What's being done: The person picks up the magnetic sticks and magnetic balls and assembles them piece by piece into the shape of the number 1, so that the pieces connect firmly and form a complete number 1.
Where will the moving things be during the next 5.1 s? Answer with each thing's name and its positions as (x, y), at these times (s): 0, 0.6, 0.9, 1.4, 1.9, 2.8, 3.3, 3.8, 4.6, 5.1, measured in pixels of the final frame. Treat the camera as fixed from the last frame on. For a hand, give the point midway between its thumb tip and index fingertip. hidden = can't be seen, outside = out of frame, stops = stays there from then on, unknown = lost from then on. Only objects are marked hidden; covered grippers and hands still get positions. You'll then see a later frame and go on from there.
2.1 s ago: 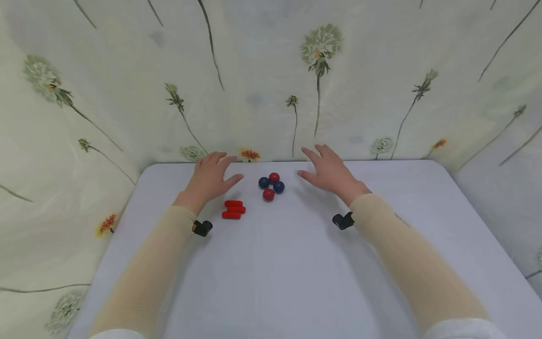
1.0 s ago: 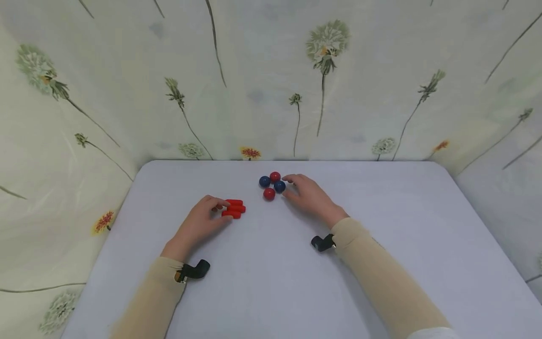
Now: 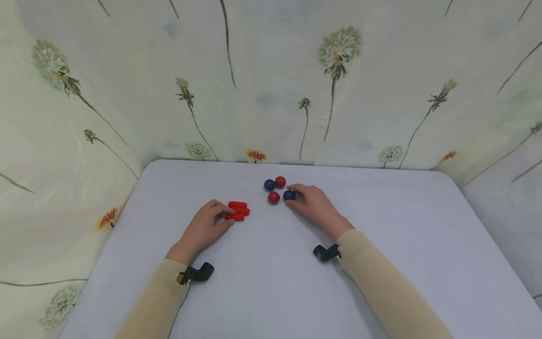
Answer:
red magnetic stick: (235, 217) (235, 217) (234, 217) (235, 223) (245, 226) (270, 226) (280, 221) (285, 216) stops
left hand: (245, 216) (245, 216) (245, 217) (246, 222) (257, 225) (281, 225) (292, 220) (296, 216) stops

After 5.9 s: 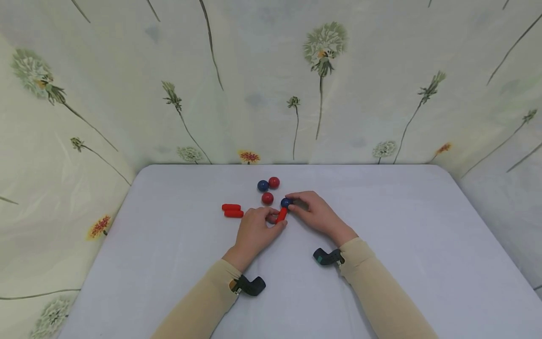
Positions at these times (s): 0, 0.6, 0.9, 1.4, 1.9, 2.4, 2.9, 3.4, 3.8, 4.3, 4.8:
red magnetic ball: (268, 199) (268, 199) (268, 199) (268, 199) (267, 198) (267, 198) (261, 198) (253, 204) (255, 213) (260, 222) (264, 226)
left hand: (292, 216) (291, 212) (289, 210) (276, 197) (279, 196) (280, 196) (275, 197) (268, 201) (269, 211) (274, 219) (277, 224)

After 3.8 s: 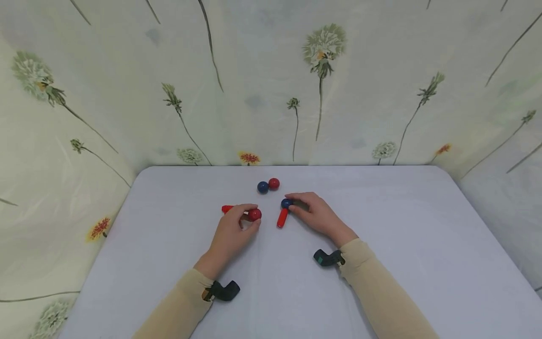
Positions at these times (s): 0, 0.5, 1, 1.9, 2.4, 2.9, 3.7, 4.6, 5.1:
red magnetic ball: (255, 215) (260, 223) (264, 227) (267, 231) (269, 232) (273, 231) stops
left hand: (269, 212) (274, 221) (277, 225) (280, 230) (282, 231) stops

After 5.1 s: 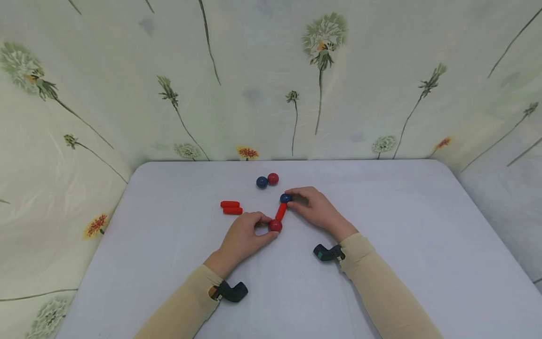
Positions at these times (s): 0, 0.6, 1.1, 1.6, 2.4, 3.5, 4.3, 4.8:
red magnetic stick: (233, 211) (233, 211) (233, 211) (233, 211) (234, 214) (235, 215) (235, 217) (240, 220)
left hand: (285, 225) (278, 221) (252, 213) (244, 210) (246, 214) (248, 214) (247, 215) (254, 219)

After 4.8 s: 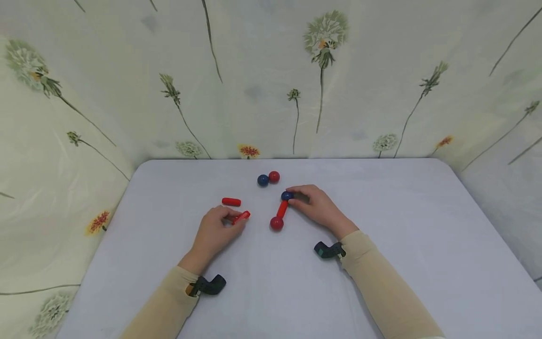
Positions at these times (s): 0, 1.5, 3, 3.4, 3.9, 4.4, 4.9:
red magnetic stick: (241, 218) (262, 233) (266, 231) stops
left hand: (255, 216) (274, 231) stops

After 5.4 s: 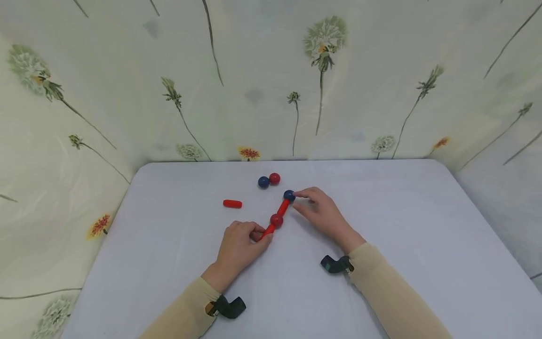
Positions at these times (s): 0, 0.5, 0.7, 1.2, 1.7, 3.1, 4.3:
left hand: (278, 232) (279, 230) (279, 229) (279, 230) (279, 229) (277, 223) (273, 182)
right hand: (303, 200) (294, 213) (293, 214) (290, 217) (289, 218) (292, 215) (292, 215)

